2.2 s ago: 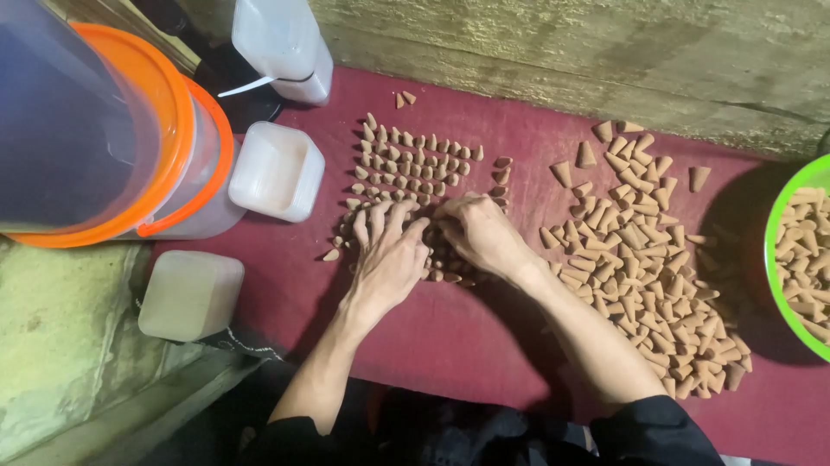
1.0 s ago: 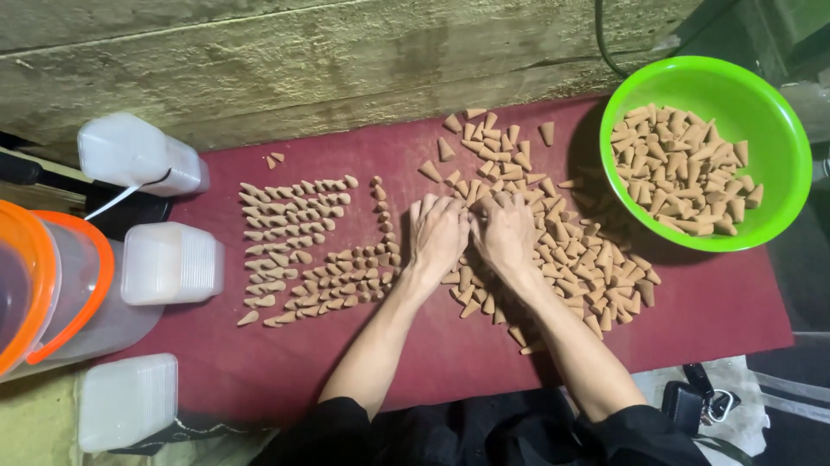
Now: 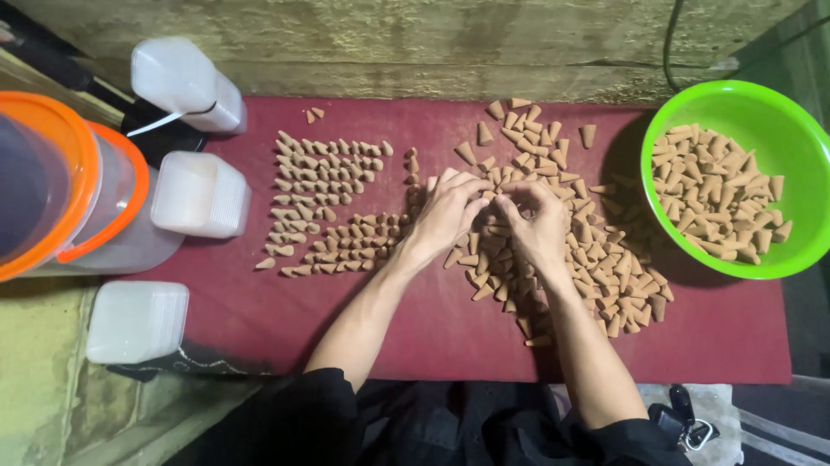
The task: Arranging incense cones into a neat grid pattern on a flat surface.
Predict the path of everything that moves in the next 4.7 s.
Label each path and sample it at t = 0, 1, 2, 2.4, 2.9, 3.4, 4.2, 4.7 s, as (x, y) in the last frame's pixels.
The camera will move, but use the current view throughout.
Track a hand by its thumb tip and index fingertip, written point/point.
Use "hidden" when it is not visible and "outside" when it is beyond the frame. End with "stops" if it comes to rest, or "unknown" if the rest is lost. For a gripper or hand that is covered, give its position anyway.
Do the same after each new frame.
tan incense cone: (492, 195) (330, 207) hidden hidden hidden hidden hidden hidden
left hand: (484, 204)/(491, 191) (310, 227)/(324, 210) (319, 212)/(318, 208) (316, 212)/(313, 208) (326, 205)/(326, 202) (335, 219)/(337, 217) stops
right hand: (497, 199)/(501, 187) (338, 213)/(333, 207) (351, 220)/(345, 211) (348, 213)/(345, 207) (336, 214)/(334, 195) (366, 200)/(364, 191) (375, 204)/(372, 195) (372, 206)/(370, 195)

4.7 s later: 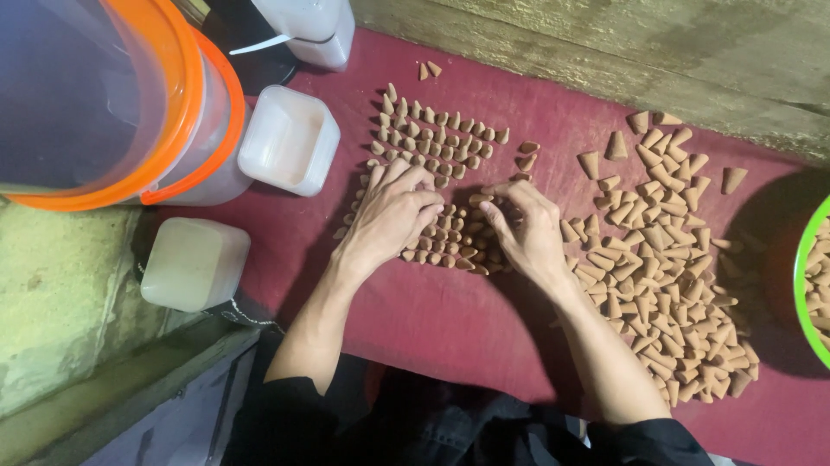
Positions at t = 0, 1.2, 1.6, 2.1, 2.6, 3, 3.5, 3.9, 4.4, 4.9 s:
left hand: (440, 210)/(437, 211) (425, 210)/(425, 204) (437, 213)/(438, 203) (433, 210)/(433, 203) (443, 214)/(445, 204) (446, 212)/(447, 201) (442, 215)/(443, 204) (435, 216)/(438, 205) (397, 213)/(415, 202) (384, 255)/(390, 247)
right hand: (480, 207)/(482, 193) (454, 201)/(451, 193) (454, 202)/(454, 192) (461, 202)/(459, 195) (464, 204)/(465, 192) (473, 219)/(474, 213) (468, 218)/(467, 215) (465, 219)/(465, 214) (489, 224)/(486, 215) (475, 280)/(474, 274)

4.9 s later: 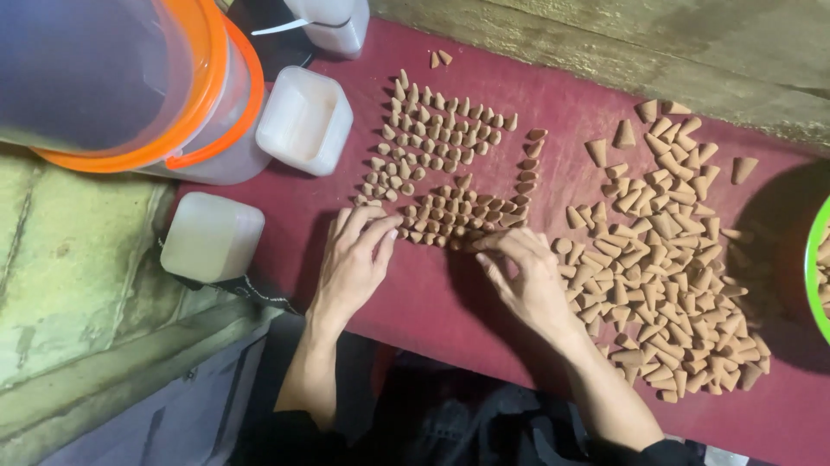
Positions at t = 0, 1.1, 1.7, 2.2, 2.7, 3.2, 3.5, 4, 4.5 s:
left hand: (395, 231)/(400, 223) (495, 377)/(483, 371) (557, 394)/(564, 385) (581, 385)/(591, 378) (628, 334)/(654, 325) (618, 310)/(650, 302) (636, 315)/(658, 311) (653, 358)/(674, 359) (647, 359)/(668, 360)
right hand: (482, 260)/(482, 254) (492, 357)/(491, 351) (549, 386)/(552, 379) (572, 377)/(578, 374) (649, 323)/(666, 323) (646, 308)/(654, 312) (647, 317)/(657, 316) (661, 369)/(681, 370) (656, 369)/(668, 367)

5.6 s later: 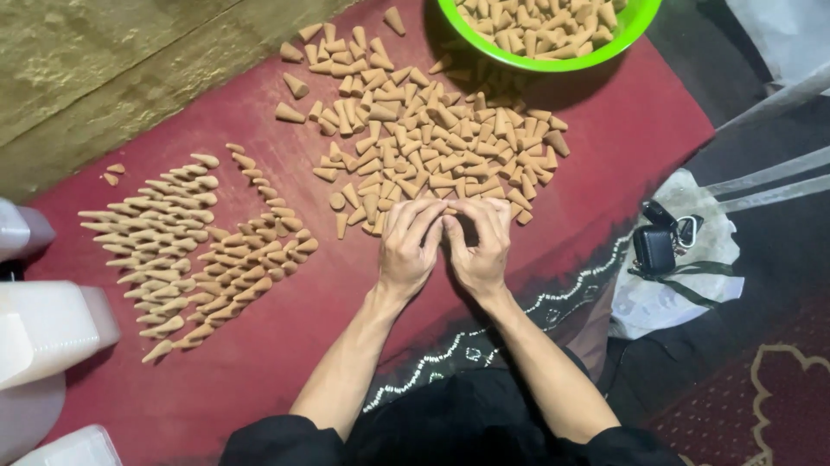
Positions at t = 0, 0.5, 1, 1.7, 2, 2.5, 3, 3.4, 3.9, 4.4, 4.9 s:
tan incense cone: (449, 208) (455, 214) (471, 224) (475, 218) (470, 215) (452, 208) (379, 192) (240, 213) (216, 225) (213, 232) hidden
left hand: (442, 215)/(446, 204) (449, 218)/(451, 207) (463, 226)/(465, 215) (474, 228)/(477, 208) (469, 227)/(474, 205) (453, 219)/(453, 199) (386, 207)/(374, 187) (256, 236)/(241, 214) (211, 241)/(212, 232) (204, 248)/(202, 242) (192, 248)/(192, 237)
right hand: (444, 215)/(448, 204) (455, 217)/(463, 206) (467, 223)/(475, 213) (463, 226)/(475, 221) (465, 220)/(473, 215) (441, 216)/(454, 206) (376, 202)/(376, 187) (244, 219)/(233, 209) (233, 225)/(219, 213) (233, 228)/(223, 222) (243, 219)/(230, 208)

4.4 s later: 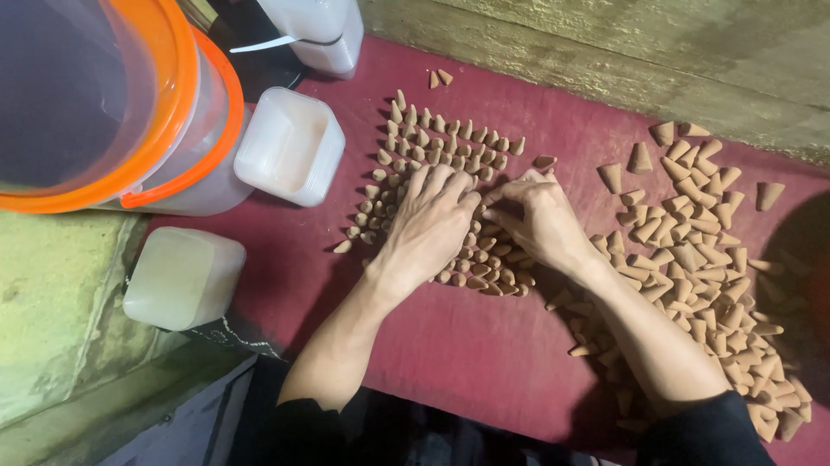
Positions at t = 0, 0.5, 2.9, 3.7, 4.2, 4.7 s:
tan incense cone: hidden hidden hidden hidden (686, 385) (618, 321)
left hand: (464, 216)/(467, 209) (464, 212)/(472, 203) outside (675, 374)/(678, 362) (700, 398)/(705, 384) (623, 331)/(632, 322)
right hand: (491, 218)/(490, 206) (508, 221)/(509, 204) outside/(608, 459) (692, 396)/(703, 388) (700, 402)/(716, 392) (624, 331)/(635, 315)

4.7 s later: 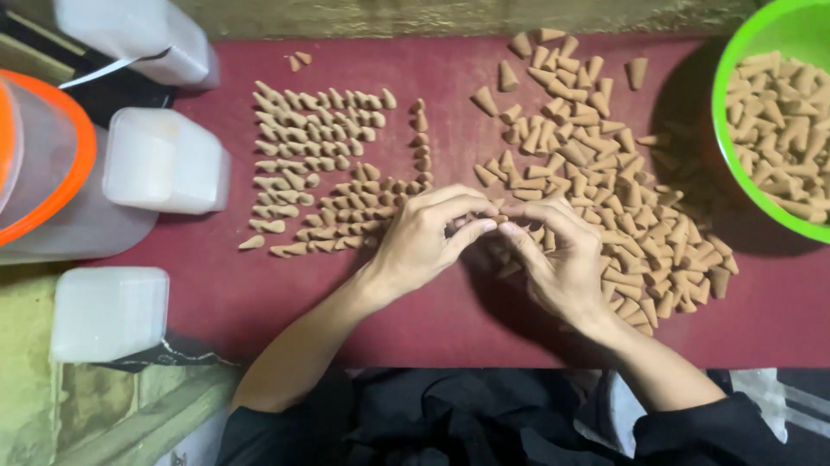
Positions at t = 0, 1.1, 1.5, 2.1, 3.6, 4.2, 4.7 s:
tan incense cone: (499, 219) (382, 170) stops
left hand: (493, 223)/(498, 212) (360, 173)/(368, 164) (361, 174)/(367, 167) (365, 168)/(377, 158) (574, 247)/(565, 191) (564, 235)/(554, 180) (540, 172)/(542, 161)
right hand: (496, 224)/(500, 205) (391, 172)/(384, 161) (394, 176)/(386, 163) (433, 179)/(432, 169) (585, 203)/(591, 192) (565, 180)/(568, 180) (544, 178)/(543, 156)

